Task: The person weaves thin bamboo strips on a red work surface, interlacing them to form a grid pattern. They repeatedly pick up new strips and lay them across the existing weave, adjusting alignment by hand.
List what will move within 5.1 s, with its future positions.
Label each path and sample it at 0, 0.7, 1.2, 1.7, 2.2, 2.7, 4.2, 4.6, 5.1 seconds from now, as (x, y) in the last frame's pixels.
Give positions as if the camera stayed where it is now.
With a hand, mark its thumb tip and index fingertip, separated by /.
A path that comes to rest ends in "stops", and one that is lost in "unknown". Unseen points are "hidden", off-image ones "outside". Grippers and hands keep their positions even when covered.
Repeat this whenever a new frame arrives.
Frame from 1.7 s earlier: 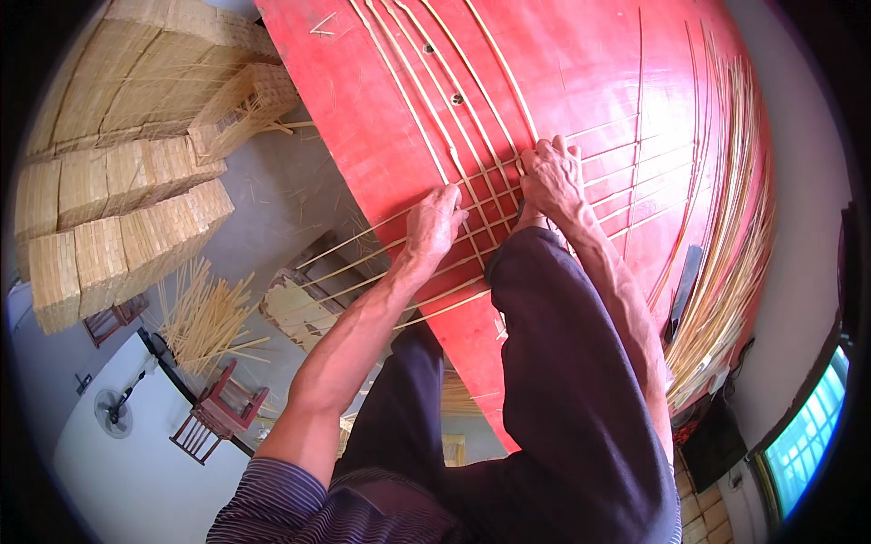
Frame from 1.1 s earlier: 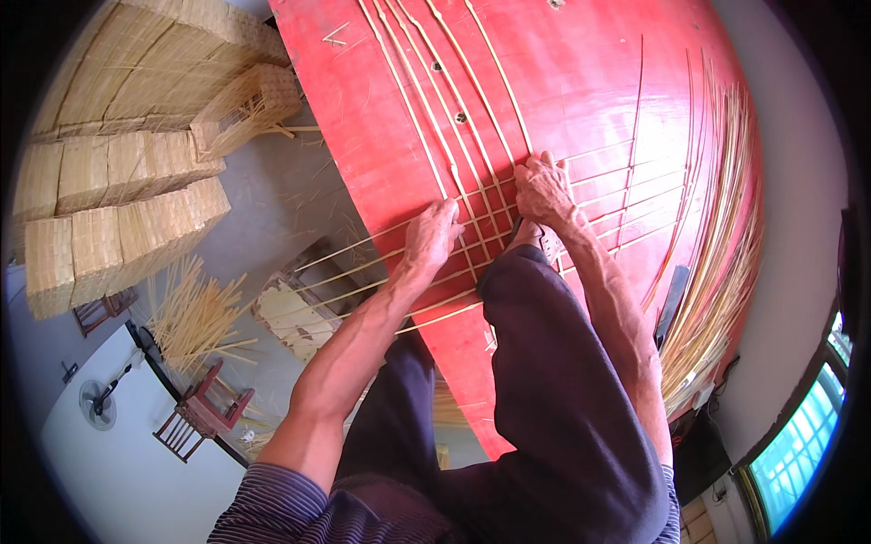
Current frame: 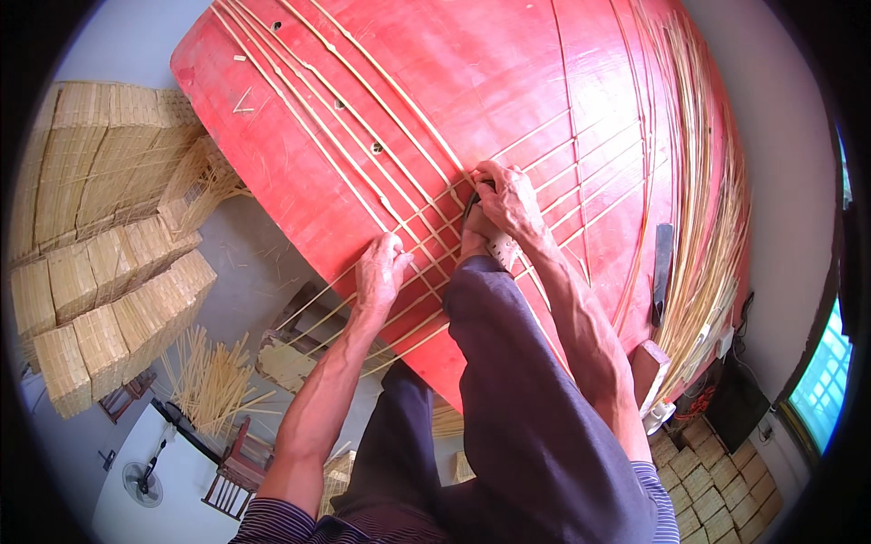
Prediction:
thin bamboo strip: (429, 205) (416, 213) (409, 220) (420, 212) stops
bunch of long bamboo strips: (374, 163) (374, 163) (374, 163) (365, 157) (349, 158) (352, 152) (407, 182) (362, 151) (355, 139)
left hand: (408, 257)/(396, 250) (416, 252)/(403, 242) (412, 248)/(403, 241) (343, 172)/(339, 175) (344, 149)/(349, 150) (342, 127)/(347, 132) (342, 78)/(368, 69) (323, 91)/(359, 81) (319, 92)/(357, 84)
right hand: (482, 184)/(480, 172) (526, 296)/(529, 306) (521, 291)/(526, 300) (428, 148)/(433, 140) (416, 149)/(424, 153) (415, 150)/(426, 152) (579, 241)/(583, 223) (589, 240)/(599, 228) (612, 253)/(615, 254)

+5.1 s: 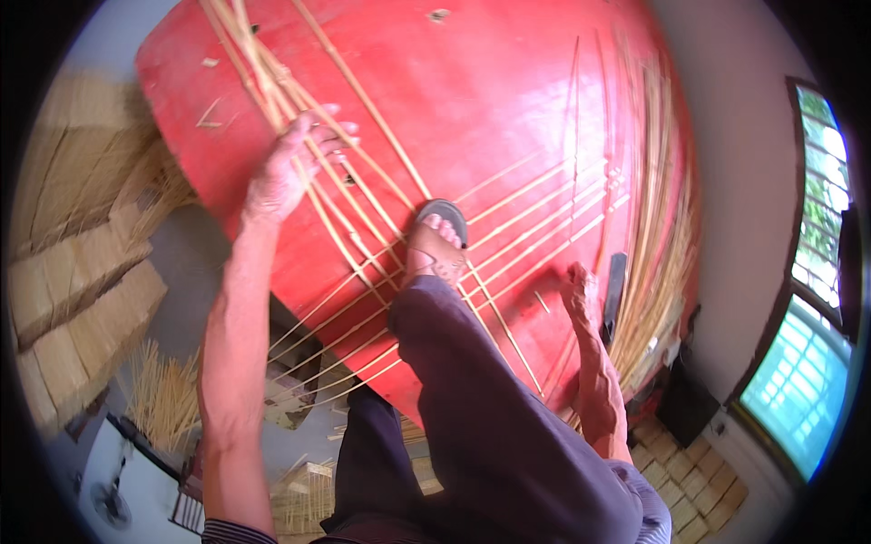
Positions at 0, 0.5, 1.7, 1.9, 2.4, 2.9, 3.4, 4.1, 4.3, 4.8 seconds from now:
thin bamboo strip: (574, 170) (574, 170) (518, 175) (505, 177) (404, 144) (392, 178) (387, 184) (377, 199) stops
bunch of long bamboo strips: (331, 170) (333, 181) (318, 167) (322, 176) (313, 167) stops
left hand: (299, 120)/(337, 110) (289, 120)/(326, 111) (280, 117)/(335, 117) (287, 121)/(337, 117) (291, 139)/(306, 129) (252, 231)/(258, 221) (255, 258)/(263, 250) (272, 261)/(273, 248) stops
right hand: (569, 278)/(572, 279) (567, 404)/(569, 405) (601, 254)/(600, 254) (495, 175)/(490, 162) (417, 156)/(424, 149) (454, 143)/(463, 138) (454, 148)/(464, 138) (456, 149)/(471, 140) (462, 149)/(481, 137) (465, 150)/(486, 138)

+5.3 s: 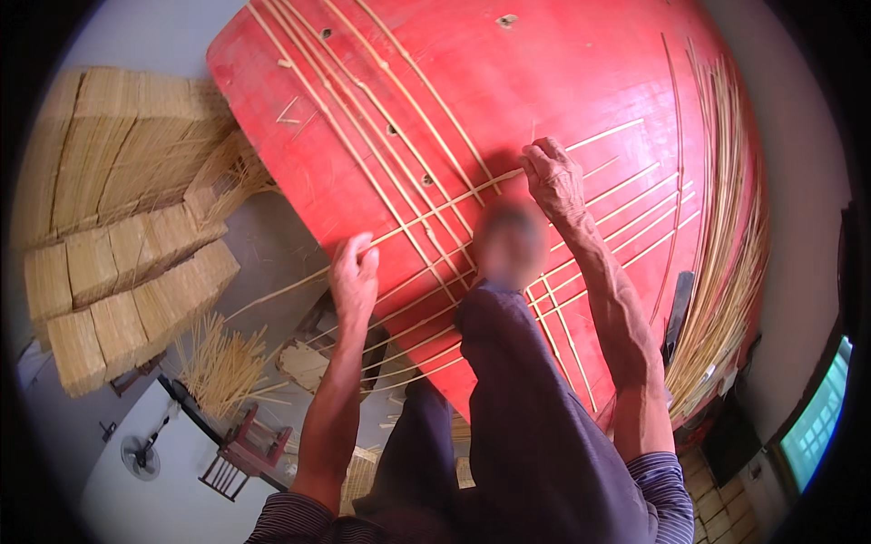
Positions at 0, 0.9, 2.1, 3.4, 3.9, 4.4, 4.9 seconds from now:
thin bamboo strip: (435, 211) (450, 224) stops
bunch of long bamboo strips: (395, 163) (395, 163) (395, 163) (395, 163) (409, 176) (406, 170) (404, 157)
left hand: (374, 251)/(372, 240) (398, 254)/(392, 251) (432, 254)/(424, 245) (384, 180)/(374, 175) (383, 157)/(379, 158) (401, 134)/(404, 125) (396, 110)/(418, 101)
right hand: (524, 159)/(530, 153) (512, 181)/(518, 176) (481, 218)/(483, 213) (459, 170)/(463, 164) (441, 177)/(441, 174) (451, 165)/(445, 165) (467, 159)/(467, 157)

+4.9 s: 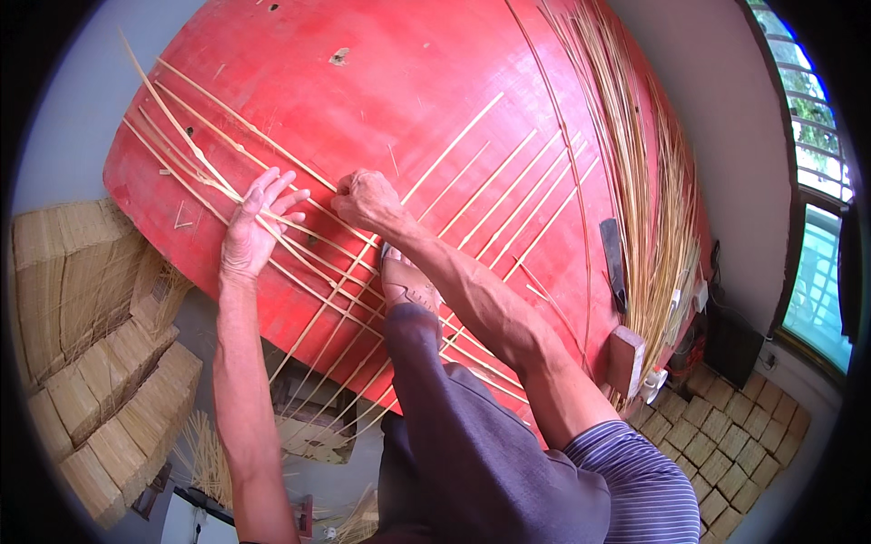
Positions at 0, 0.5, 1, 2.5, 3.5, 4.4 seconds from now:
thin bamboo strip: (577, 184) (577, 184) (587, 206) (320, 170) (334, 196) (239, 266)
left hand: (255, 191)/(280, 168) (257, 181)/(281, 166) (206, 180)/(241, 146) (231, 258)/(234, 248) (247, 297)/(248, 293) (284, 284)/(277, 270)
right hand: (343, 203)/(344, 200) (344, 210)/(341, 204) (595, 278)/(599, 278) (385, 134)/(393, 126) (380, 161)/(387, 147) (360, 185)/(361, 179)

